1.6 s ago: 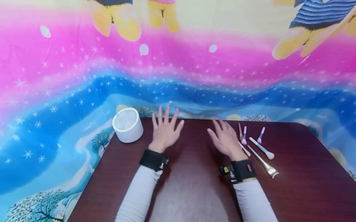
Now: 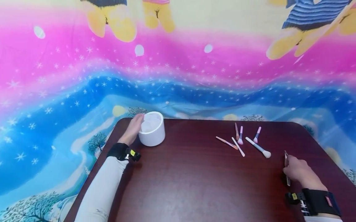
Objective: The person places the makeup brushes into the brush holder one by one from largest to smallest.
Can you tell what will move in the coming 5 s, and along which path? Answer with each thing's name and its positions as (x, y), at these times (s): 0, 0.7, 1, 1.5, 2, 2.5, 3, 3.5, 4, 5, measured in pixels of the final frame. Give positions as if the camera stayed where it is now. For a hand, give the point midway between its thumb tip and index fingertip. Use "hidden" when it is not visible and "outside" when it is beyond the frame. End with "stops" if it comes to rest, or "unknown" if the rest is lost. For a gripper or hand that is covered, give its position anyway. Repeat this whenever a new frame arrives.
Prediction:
white round brush holder: (151, 129) (188, 139) stops
gold fishtail makeup brush: (287, 168) (246, 112) (216, 108) (205, 110) (198, 120) (192, 118) stops
large white powder brush: (258, 147) (258, 147) (258, 147) (258, 147) (258, 147) (258, 147) (258, 147) (249, 141) (266, 154) (232, 108)
left hand: (145, 114) (188, 120) stops
right hand: (289, 168) (245, 118) (217, 113) (205, 114) (202, 119) (225, 118) (252, 135) (261, 148) (275, 153) (238, 108)

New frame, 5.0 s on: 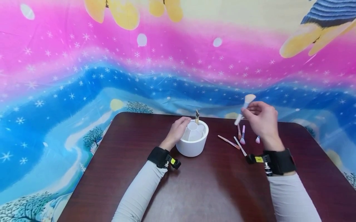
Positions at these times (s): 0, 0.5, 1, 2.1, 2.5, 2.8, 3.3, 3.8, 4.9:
large white powder brush: (244, 109) (213, 108) (205, 115) (199, 122) stops
pink blush brush: (258, 139) (258, 139) (258, 139) (260, 134) (261, 133) (260, 135) (261, 142) (263, 149) (214, 120)
right hand: (247, 108) (215, 108) (207, 115) (247, 128) (261, 134) (265, 136) (264, 142) (260, 143) (220, 119)

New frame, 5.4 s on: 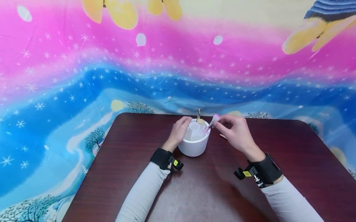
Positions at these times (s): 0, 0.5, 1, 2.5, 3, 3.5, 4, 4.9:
pink blush brush: (211, 123) (205, 131) stops
pink blush brush: (246, 135) (246, 135) (246, 135) (255, 142) (260, 145) (252, 128) (231, 116) (205, 127)
right hand: (216, 124) (218, 126) (239, 125) (257, 145) (261, 144) (253, 128) (234, 117) (216, 123)

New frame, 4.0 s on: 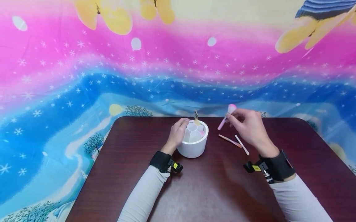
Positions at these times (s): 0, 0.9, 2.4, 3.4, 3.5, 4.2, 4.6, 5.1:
pink blush brush: (227, 117) (202, 128) hidden hidden hidden hidden hidden hidden
slim rose brush with orange bristles: (242, 128) (242, 128) (236, 130) (270, 145) (270, 143) (240, 115) (218, 119) (203, 129)
right hand: (230, 117) (213, 123) (245, 130) (272, 143) (271, 141) (243, 112) (222, 117) (207, 127)

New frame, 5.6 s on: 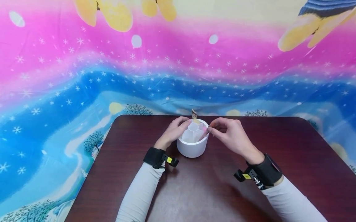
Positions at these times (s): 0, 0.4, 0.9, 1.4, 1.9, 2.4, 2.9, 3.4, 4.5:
slim rose brush with orange bristles: (231, 140) (231, 140) (229, 138) (229, 140) (240, 150) (234, 137) (221, 123) (206, 126) hidden
right hand: (211, 129) (222, 124) (233, 137) (236, 141) (240, 144) (235, 135) (223, 119) (210, 123) (257, 145)

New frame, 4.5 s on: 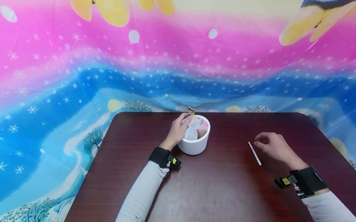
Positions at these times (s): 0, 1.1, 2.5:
thin white makeup brush: (255, 153) (247, 140) hidden
right hand: (257, 142) (247, 136) (218, 119)

